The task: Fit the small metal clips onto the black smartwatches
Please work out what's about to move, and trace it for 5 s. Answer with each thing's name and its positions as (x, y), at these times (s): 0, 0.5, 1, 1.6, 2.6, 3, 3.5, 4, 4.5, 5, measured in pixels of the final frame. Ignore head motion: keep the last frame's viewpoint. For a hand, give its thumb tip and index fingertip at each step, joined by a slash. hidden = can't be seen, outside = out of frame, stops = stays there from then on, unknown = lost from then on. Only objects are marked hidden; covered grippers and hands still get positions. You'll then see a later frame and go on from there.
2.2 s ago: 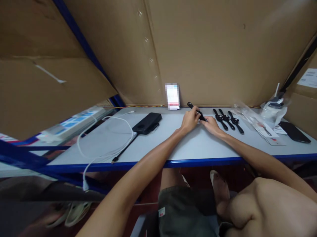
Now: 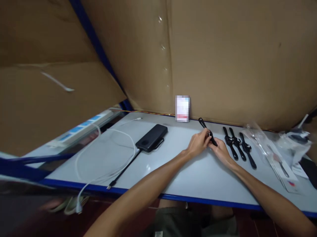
black two-handled tool (watch-like): (209, 133) (209, 136) (208, 134) (207, 132) (207, 133) (206, 133) (211, 136) (220, 134) (216, 138) (216, 137)
left hand: (210, 137)/(211, 135) (209, 140)/(211, 138) (208, 137)/(209, 135) (207, 135)/(206, 132) (207, 135)/(206, 135) (205, 135)/(205, 135) (210, 136)/(209, 138) (220, 136)/(219, 139) (217, 133)/(213, 137) (216, 139)/(216, 139)
right hand: (208, 142)/(210, 145) (207, 145)/(209, 148) (208, 143)/(209, 145) (209, 144)/(209, 145) (207, 142)/(205, 143) (207, 143)/(205, 143) (210, 145)/(211, 146) (217, 144)/(220, 147) (216, 144)/(217, 149) (216, 145)/(220, 149)

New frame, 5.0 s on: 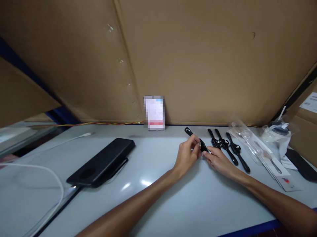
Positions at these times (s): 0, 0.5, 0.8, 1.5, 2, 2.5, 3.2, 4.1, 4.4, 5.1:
left hand: (200, 145)/(200, 146) (199, 141)/(196, 149) (199, 142)/(198, 146) (199, 146)/(198, 149) (201, 148)/(199, 150) (197, 142)/(197, 144) (195, 145)/(197, 144) (196, 147)/(199, 145) (195, 148)/(198, 147) (181, 139)/(184, 138)
right hand: (202, 152)/(206, 157) (201, 152)/(206, 156) (201, 151)/(205, 156) (199, 153)/(205, 161) (199, 151)/(207, 158) (198, 153)/(205, 160) (199, 153)/(204, 160) (201, 153)/(207, 160) (206, 152)/(206, 155) (201, 156)/(204, 151)

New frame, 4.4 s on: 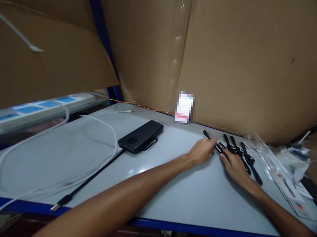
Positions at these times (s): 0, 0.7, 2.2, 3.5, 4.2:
black two-handled tool (watch-like): (217, 146) (217, 147) (204, 154) (214, 153) (214, 153)
black two-handled tool (watch-like): (230, 148) (230, 148) (230, 150) (215, 143) (214, 145)
left hand: (211, 148)/(214, 148) (199, 137)/(202, 136) (210, 146)/(204, 151) (217, 149)/(211, 151) (217, 151)/(213, 152)
right hand: (221, 154)/(219, 158) (219, 156)/(220, 152) (232, 160)/(234, 162) (219, 155)/(217, 155) (218, 156)/(217, 158)

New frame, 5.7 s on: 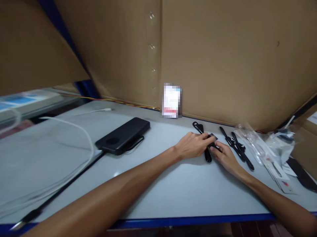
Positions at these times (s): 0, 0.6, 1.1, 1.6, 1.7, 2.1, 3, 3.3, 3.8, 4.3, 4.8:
left hand: (204, 144)/(210, 141) (207, 140)/(202, 145) (208, 142)/(204, 144) (208, 140)/(206, 142) (209, 142)/(205, 144) (209, 141)/(209, 140) (206, 138)/(205, 140) (208, 144)/(205, 146) (205, 143)/(211, 139) (208, 142)/(205, 140) (206, 142)/(210, 140)

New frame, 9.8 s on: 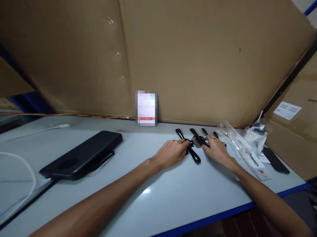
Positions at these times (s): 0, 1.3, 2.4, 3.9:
black two-handled tool (watch-like): (200, 140) (207, 142) stops
black two-handled tool (watch-like): (210, 138) (218, 142) (184, 145) (190, 143)
left hand: (184, 148)/(186, 150) (192, 156)/(195, 147) (191, 146)/(185, 146) (183, 148)/(186, 149)
right hand: (205, 145)/(205, 140) (215, 144)/(218, 147) (193, 152)/(197, 157) (194, 150)/(199, 156)

